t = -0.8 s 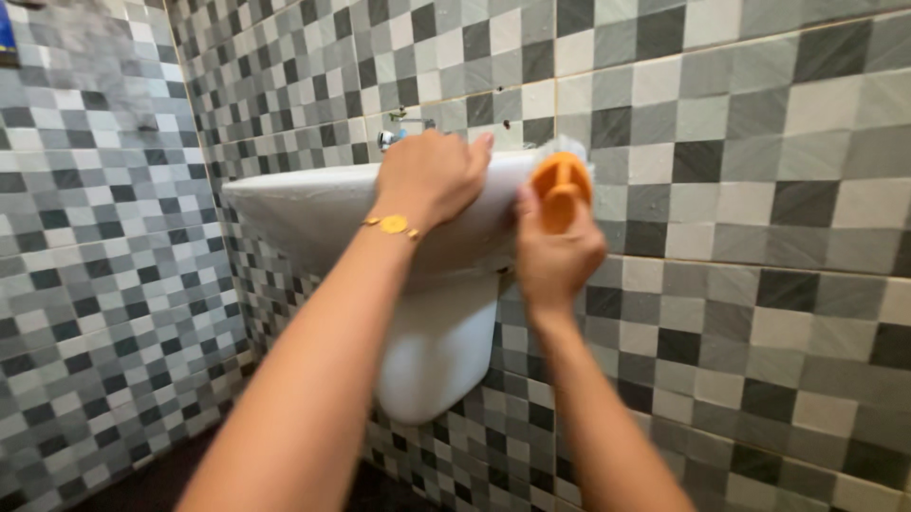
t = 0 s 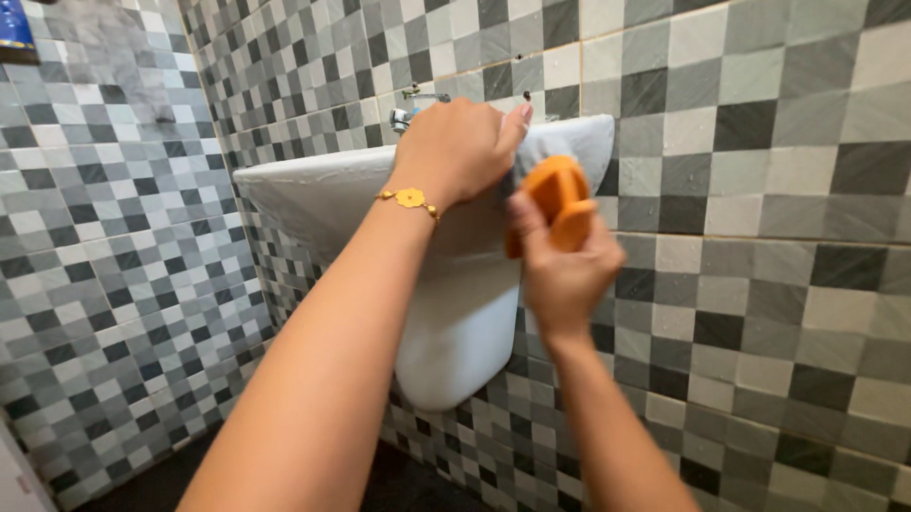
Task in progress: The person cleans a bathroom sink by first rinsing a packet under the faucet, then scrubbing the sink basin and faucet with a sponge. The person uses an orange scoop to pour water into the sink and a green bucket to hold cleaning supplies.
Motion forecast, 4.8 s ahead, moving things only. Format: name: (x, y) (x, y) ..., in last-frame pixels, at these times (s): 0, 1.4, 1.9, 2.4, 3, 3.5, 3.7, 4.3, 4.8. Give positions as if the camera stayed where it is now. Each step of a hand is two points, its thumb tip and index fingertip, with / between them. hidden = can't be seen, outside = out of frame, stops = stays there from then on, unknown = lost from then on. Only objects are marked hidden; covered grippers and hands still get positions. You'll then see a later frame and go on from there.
orange scrub brush: (552, 199) (349, 224) (389, 214) (432, 254) (377, 300) (474, 283) (359, 300) (431, 280) (600, 214)
left hand: (524, 111)/(486, 155) (357, 143)/(382, 147) (372, 125)/(387, 138) (401, 139)/(366, 121) (368, 150)/(323, 133) (366, 155)/(324, 145) (373, 158)/(330, 145) (374, 155)/(320, 147) (370, 152)/(320, 150)
right hand: (521, 198)/(544, 202) (320, 250)/(333, 257) (353, 233)/(376, 257) (410, 276)/(437, 291) (368, 321)/(357, 311) (452, 311)/(459, 302) (355, 331)/(338, 323) (405, 311)/(431, 316) (605, 191)/(609, 199)

